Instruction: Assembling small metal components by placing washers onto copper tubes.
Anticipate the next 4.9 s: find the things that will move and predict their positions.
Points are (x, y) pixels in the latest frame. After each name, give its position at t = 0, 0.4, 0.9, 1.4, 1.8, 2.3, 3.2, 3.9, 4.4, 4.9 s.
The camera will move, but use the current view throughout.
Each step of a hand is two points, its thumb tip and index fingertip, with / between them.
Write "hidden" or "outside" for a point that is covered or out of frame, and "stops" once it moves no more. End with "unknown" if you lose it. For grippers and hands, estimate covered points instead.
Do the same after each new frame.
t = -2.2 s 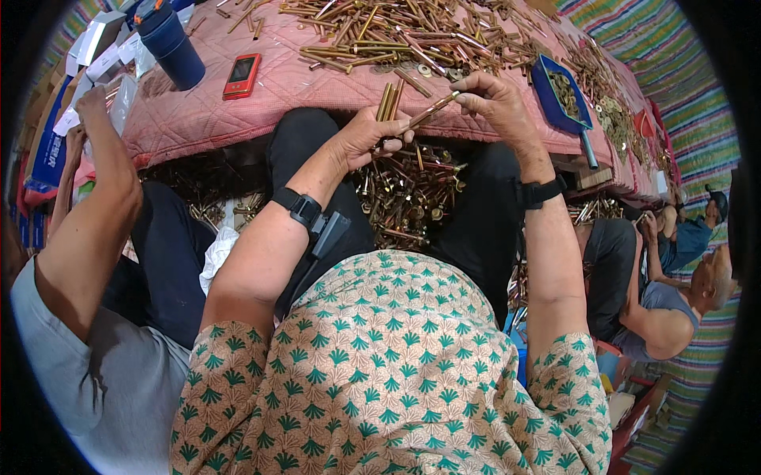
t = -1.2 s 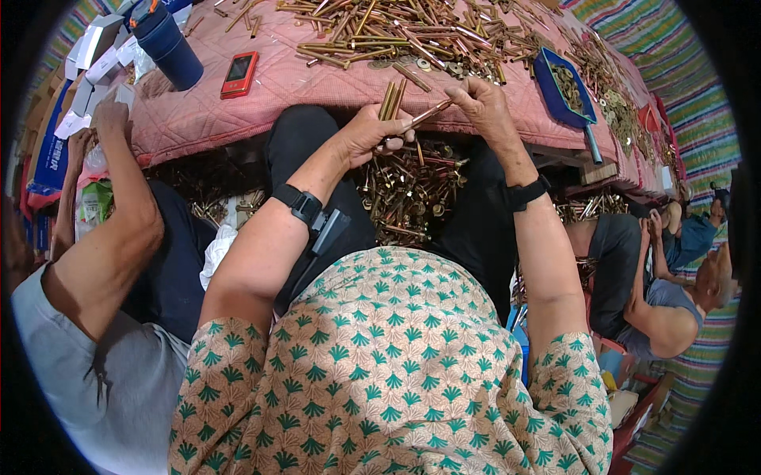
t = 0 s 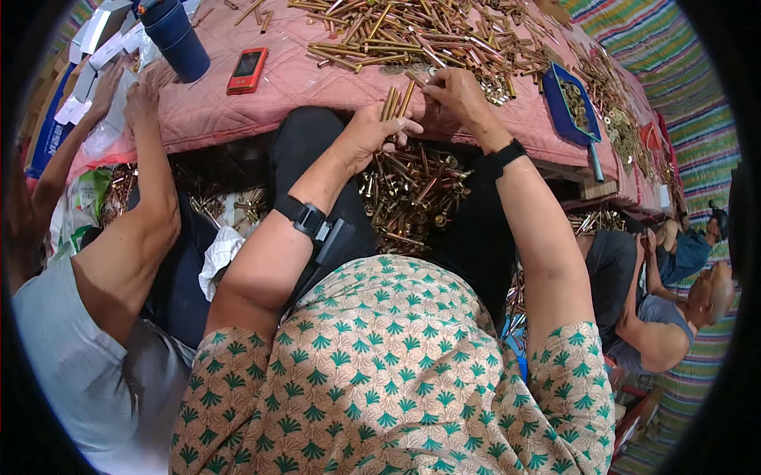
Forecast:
bunch of brass bolts: (397, 104) (391, 99) (404, 106) (409, 113) (408, 111) (411, 117) (408, 111) (384, 98) stops
brass-colored tube: (419, 81) (486, 65) (469, 76) (463, 85) (451, 95) (467, 102) (438, 124) (406, 88) stops
copper tube: hidden hidden hidden hidden hidden hidden hidden hidden (446, 86) (418, 90)
small brass washer: hidden hidden hidden (443, 87) (440, 88) (442, 108) hidden hidden hidden hidden
left hand: (409, 120)/(410, 115) (402, 107)/(404, 108) (413, 119)/(419, 117) (422, 125)/(425, 129) (422, 122)/(425, 127) (426, 131)/(425, 132) (426, 125)/(429, 129) (403, 108)/(402, 107) stops
right hand: (428, 91)/(434, 86) (470, 79)/(471, 73) (466, 83)/(470, 77) (447, 93)/(448, 89) (445, 97)/(452, 90) (479, 106)/(476, 96) (452, 111)/(458, 109) (444, 72)/(449, 68) (456, 93)/(461, 86) (452, 75)/(451, 70)

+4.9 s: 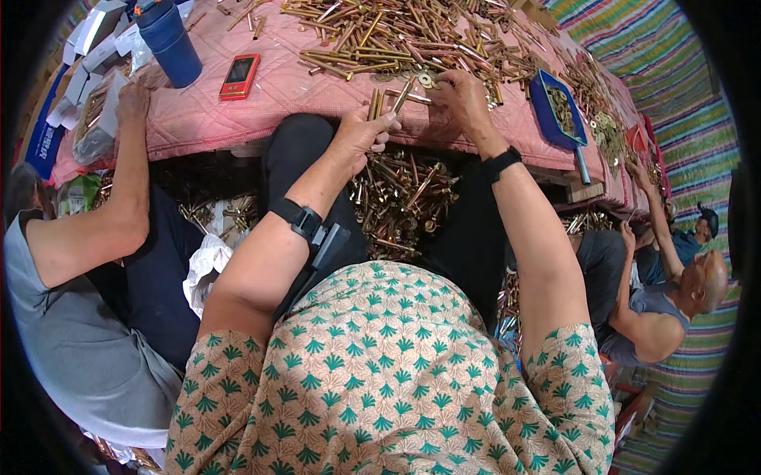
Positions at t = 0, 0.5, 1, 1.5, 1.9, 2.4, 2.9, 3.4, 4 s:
bunch of brass bolts: (376, 104) (379, 106) (384, 110) (386, 111) (398, 118) (401, 123) stops
brass-colored tube: (403, 95) (405, 99) (412, 104) (416, 106) (427, 120) (431, 127) stops
small metal nut: hidden hidden (468, 93) (463, 94) (459, 106) (451, 113) stops
left hand: (394, 115)/(394, 115) (396, 117)/(395, 120) (401, 122)/(399, 124) (404, 124)/(402, 126) (413, 133)/(413, 131) (414, 140)/(416, 139) stops
right hand: (442, 82)/(441, 77) (484, 89)/(482, 84) (472, 98)/(471, 92) (463, 103)/(465, 98) (460, 111)/(456, 100) (459, 116)/(452, 102) (459, 116)/(455, 109) (459, 111)/(456, 109) (452, 105)/(460, 116)

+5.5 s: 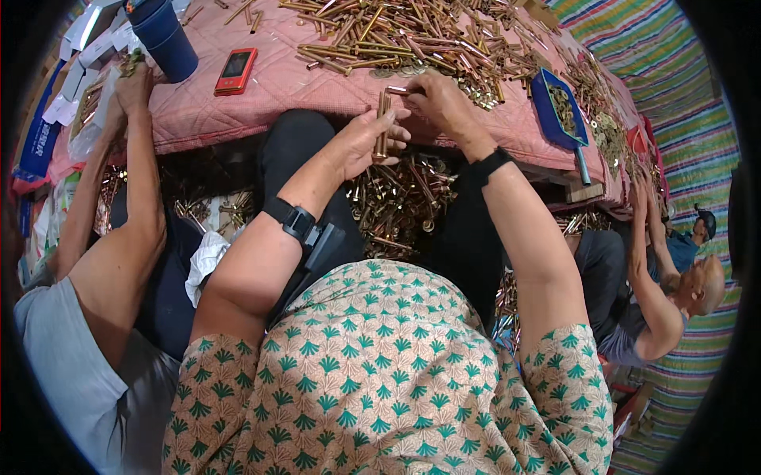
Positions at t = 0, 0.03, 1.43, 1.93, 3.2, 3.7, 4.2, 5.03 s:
bunch of brass bolts: (383, 121) (384, 124) (400, 109) (394, 107) (410, 119) (390, 107) (391, 97) (391, 98)
copper tube: (403, 91) (404, 91) (454, 88) (431, 104) (471, 120) (423, 134) (409, 98) (413, 103)
small brass washer: hidden hidden (428, 95) (418, 98) (417, 139) hidden hidden hidden
left hand: (395, 115)/(406, 118) (396, 117)/(405, 119) (411, 126)/(414, 132) (410, 129)/(410, 131) (410, 140)/(412, 138) (412, 132)/(417, 132) (398, 114)/(401, 119) (399, 115)/(402, 119)
right hand: (411, 97)/(414, 88) (415, 94)/(418, 86) (434, 96)/(435, 94) (427, 106)/(434, 99) (473, 119)/(473, 112) (437, 121)/(440, 121) (459, 86)/(456, 88) (458, 91)/(450, 89)

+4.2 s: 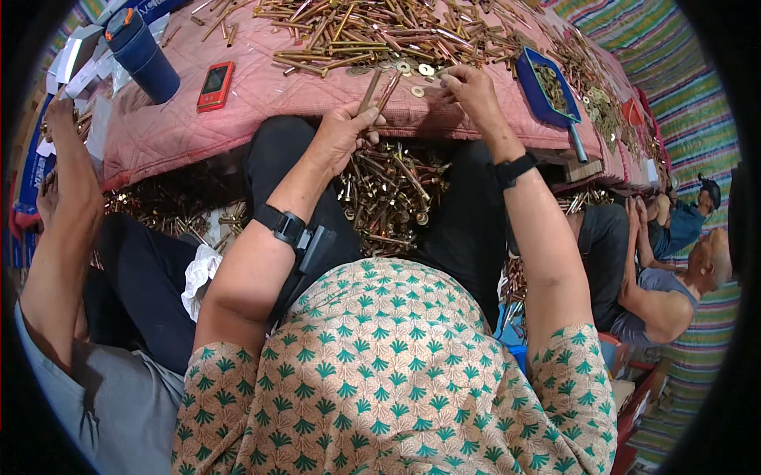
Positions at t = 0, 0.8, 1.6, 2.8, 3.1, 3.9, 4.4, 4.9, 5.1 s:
bunch of brass bolts: (369, 94) (369, 95) (380, 100) (388, 108) stops
copper tube: (388, 93) (391, 97) (402, 105) (411, 117) (416, 119) (412, 116) (407, 120) (413, 127) hidden
small metal nut: (440, 75) (429, 83) (423, 87) (435, 100) (439, 103) (432, 101) (425, 105) (431, 116) hidden
left hand: (377, 110)/(382, 115) (378, 111)/(383, 114) (387, 120)/(393, 122) (393, 128)/(397, 133) (394, 131)/(398, 137) (395, 126)/(399, 130) (395, 128)/(398, 134) stops
right hand: (438, 75)/(436, 77) (436, 79)/(428, 78) (437, 90)/(427, 79) (439, 105)/(434, 93) (441, 108)/(436, 97) (428, 94)/(434, 100) (427, 97)/(431, 101) (432, 88)/(439, 97) (432, 60)/(436, 60)

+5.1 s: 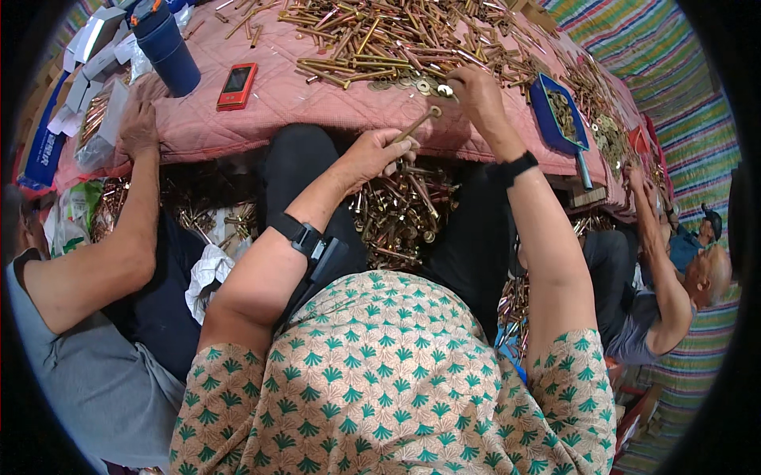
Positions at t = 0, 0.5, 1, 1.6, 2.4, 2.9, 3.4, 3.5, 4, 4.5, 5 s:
bunch of brass bolts: (410, 128) (383, 107) (390, 110) (385, 113) (373, 105) (369, 107) (373, 106) (375, 108) (391, 117) (381, 110) (382, 111)
copper tube: hidden hidden hidden hidden hidden (410, 66) (430, 79) (436, 82) (434, 102) (409, 118) (410, 113)
long brass bolt: hidden hidden (422, 124) (413, 115) (401, 98) (398, 103) (400, 103) (402, 106) (414, 121) (397, 128) (399, 128)
small brass washer: hidden hidden hidden (435, 102) (395, 110) (394, 111) (397, 112) (398, 113) (410, 125) hidden hidden
left hand: (411, 147)/(415, 154) (395, 125)/(401, 131) (398, 123)/(407, 124) (400, 130)/(400, 137) (392, 122)/(398, 124) (390, 121)/(393, 126) (390, 123)/(393, 126) (392, 125)/(395, 127) (401, 135)/(404, 135) (393, 130)/(399, 130) (395, 129)/(401, 128)
right hand: (451, 81)/(455, 81) (459, 82)/(463, 81) (440, 101)/(443, 105) (435, 105)/(436, 105) (415, 66)/(422, 57) (414, 73)/(422, 62) (429, 70)/(428, 73) (442, 72)/(439, 76) (441, 92)/(437, 94) (414, 113)/(412, 117) (477, 112)/(474, 102)

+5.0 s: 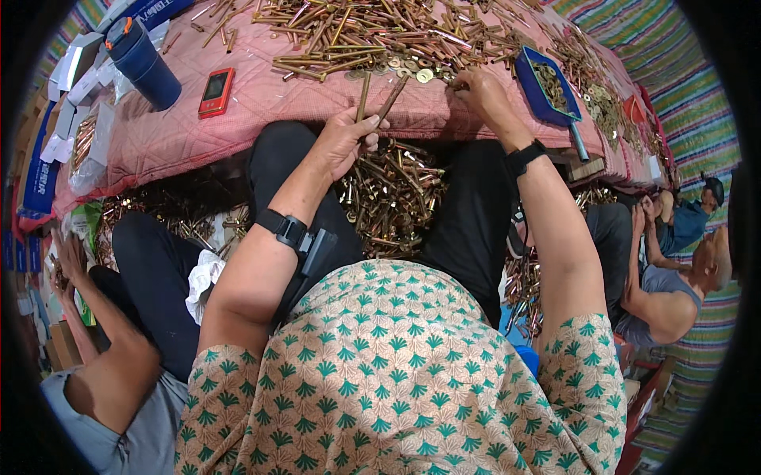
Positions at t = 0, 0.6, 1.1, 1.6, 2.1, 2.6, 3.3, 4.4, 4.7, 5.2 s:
bunch of brass bolts: (363, 99) (366, 99) (369, 98) (373, 102) (371, 101) (379, 104) (380, 105) (372, 103) (373, 108) (375, 110)
copper tube: (391, 99) (395, 100) (399, 104) (402, 109) (402, 106) (407, 112) (410, 108) (398, 104) (402, 112) (402, 117)
long brass bolt: (382, 114) (385, 114) (387, 117) (390, 122) (389, 119) (397, 123) (398, 122) (392, 125) (390, 125) (390, 131)
small metal nut: hidden (432, 78) (420, 82) (422, 88) (423, 86) (429, 91) (429, 88) (424, 92) stops
left hand: (377, 116)/(384, 114) (382, 121)/(387, 117) (382, 123)/(387, 120) (384, 126)/(390, 121) (381, 125)/(387, 121) (392, 128)/(397, 124) (393, 127)/(397, 123) (383, 129)/(389, 124) (383, 131)/(389, 128) (384, 134)/(393, 133)
right hand: (462, 91)/(458, 82) (434, 79)/(431, 74) (427, 85)/(421, 74) (427, 90)/(420, 82) (425, 93)/(419, 86) (435, 89)/(430, 87) (434, 89)/(428, 83) (419, 90)/(411, 82) (426, 99)/(415, 88) (426, 99)/(417, 89)

